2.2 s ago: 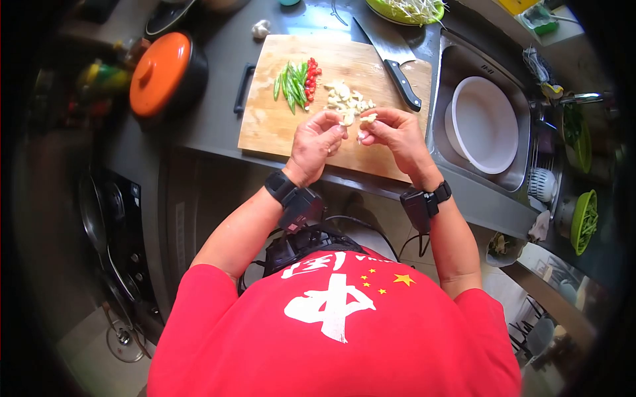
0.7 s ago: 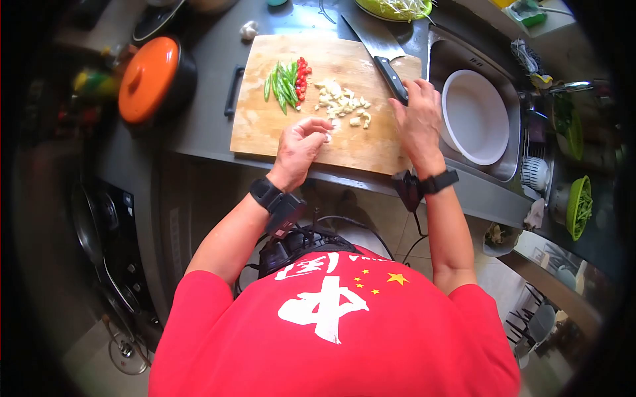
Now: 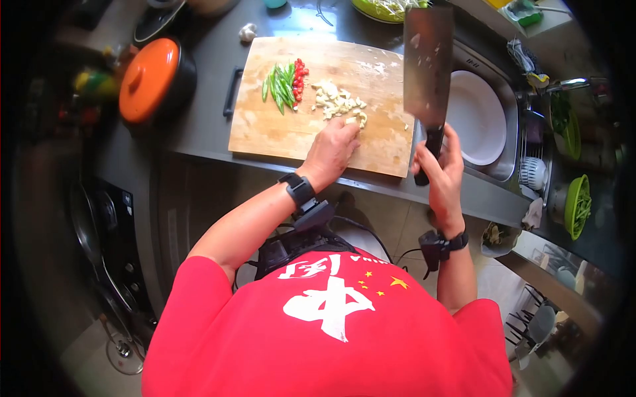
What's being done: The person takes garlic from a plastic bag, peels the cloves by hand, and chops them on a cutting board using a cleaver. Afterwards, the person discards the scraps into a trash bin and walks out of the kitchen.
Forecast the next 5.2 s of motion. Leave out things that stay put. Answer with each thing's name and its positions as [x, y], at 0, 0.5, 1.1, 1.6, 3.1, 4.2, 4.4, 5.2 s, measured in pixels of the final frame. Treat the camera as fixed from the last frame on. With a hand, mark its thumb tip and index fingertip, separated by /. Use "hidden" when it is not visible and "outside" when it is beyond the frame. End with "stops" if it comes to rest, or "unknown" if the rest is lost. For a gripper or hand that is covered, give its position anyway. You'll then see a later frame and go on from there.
cleaver with black handle: [428, 84] [383, 145] [400, 137] [402, 137] [384, 124] [385, 143] [385, 144] [422, 154]
left hand: [357, 140]/[356, 134] [334, 138]/[331, 137] [334, 137]/[330, 136] [334, 136]/[331, 135] [317, 140]/[315, 138] [313, 105]/[313, 105] [296, 117]/[295, 119] [297, 129]/[296, 130]
right hand: [424, 146]/[424, 134] [408, 187]/[420, 184] [429, 182]/[440, 179] [423, 182]/[434, 180] [382, 172]/[379, 167] [409, 201]/[416, 182] [410, 202]/[416, 184] [416, 184]/[424, 176]

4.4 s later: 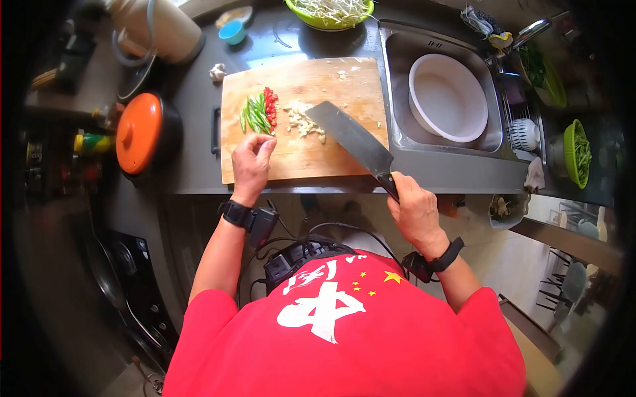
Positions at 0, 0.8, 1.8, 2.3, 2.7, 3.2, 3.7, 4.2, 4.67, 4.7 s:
cleaver with black handle: [359, 146] [398, 147] [342, 78] [347, 87] stops
garlic peel scraps: hidden hidden hidden [375, 169] [432, 194] [479, 217] [507, 232] [513, 221] hidden hidden
left hand: [272, 141]/[272, 143] [275, 152]/[275, 153] [296, 152]/[300, 157] [374, 155]/[374, 159] [416, 166]/[420, 172] [451, 203]/[457, 209] [509, 214]/[509, 227] [526, 202]/[513, 211] [534, 206]/[524, 213] [535, 208]/[526, 214]
right hand: [394, 194]/[394, 175] [395, 176]/[402, 166] [345, 125]/[348, 110] [372, 174]/[372, 158] [413, 194]/[419, 175] [454, 232]/[461, 226] [514, 237]/[512, 234] [511, 224]/[514, 215] [519, 222]/[521, 215] [518, 221]/[520, 215]

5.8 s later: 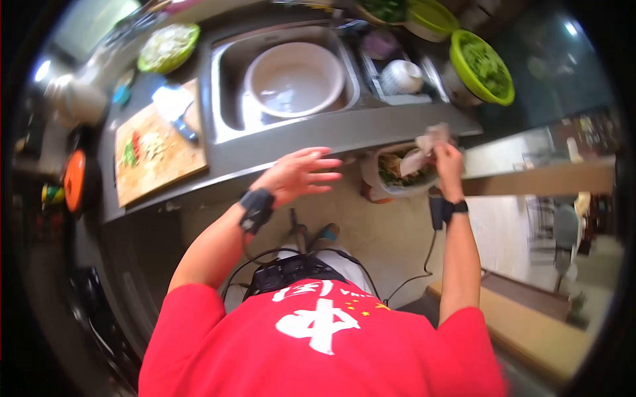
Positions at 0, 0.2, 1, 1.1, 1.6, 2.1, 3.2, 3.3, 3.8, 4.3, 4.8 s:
beige dishcloth: [425, 151] [401, 149] [361, 166] [357, 177] [363, 171] [426, 117] [420, 120] stops
left hand: [317, 151]/[329, 151] [347, 143]/[355, 151] [355, 160]/[359, 161] [357, 160]/[359, 165] [350, 173]/[352, 157] [235, 155]/[240, 149] [306, 170]/[311, 169] [319, 181]/[323, 181] [348, 199]/[349, 196] [479, 283]/[481, 273] [543, 250]/[550, 244]
right hand: [437, 142]/[432, 149] [430, 140]/[418, 139] [370, 153]/[359, 150] [370, 160]/[352, 158] [368, 169]/[366, 156] [411, 143]/[419, 126] [385, 288]/[385, 291] [384, 279]/[383, 281] [408, 280]/[406, 284] [437, 301]/[434, 305] [454, 326]/[451, 326]

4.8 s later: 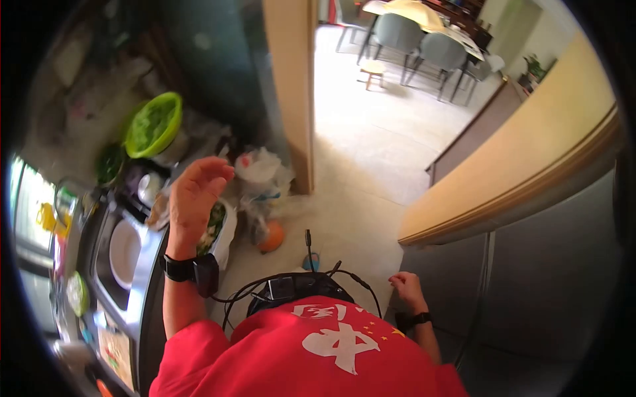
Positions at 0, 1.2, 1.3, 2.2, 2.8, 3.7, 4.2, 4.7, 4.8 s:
left hand: [222, 183]/[224, 163] [380, 76]/[383, 70] [384, 72]/[387, 66] [398, 29]/[399, 30] [411, 19]/[410, 19] [460, 59]/[459, 64] [483, 68]/[482, 73] [496, 76]/[495, 81] [501, 76]/[500, 82]
right hand: [392, 278]/[391, 281] [436, 173]/[434, 173] [437, 155]/[436, 155] [447, 118]/[446, 119] [456, 76]/[455, 77] [484, 84]/[483, 85] [507, 83]/[507, 83] [509, 76]/[507, 74] [511, 75]/[509, 75]

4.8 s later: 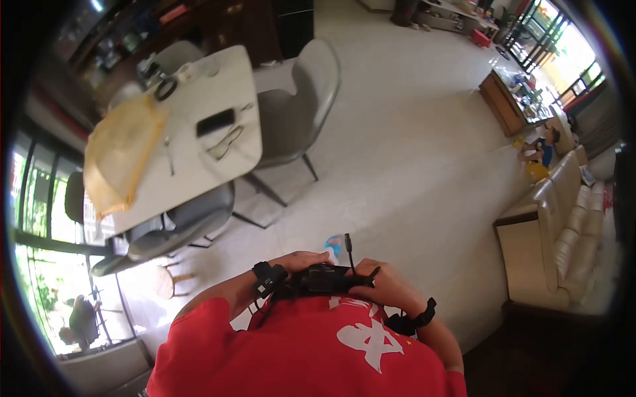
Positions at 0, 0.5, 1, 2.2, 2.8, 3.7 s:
left hand: [327, 253]/[333, 265] [390, 179]/[391, 192] [434, 120]/[434, 132] [439, 16]/[436, 16] [420, 3]/[418, 5] outside
right hand: [354, 291]/[351, 275] [426, 194]/[425, 183] [494, 105]/[491, 101] [447, 16]/[444, 14] [424, 2]/outside outside

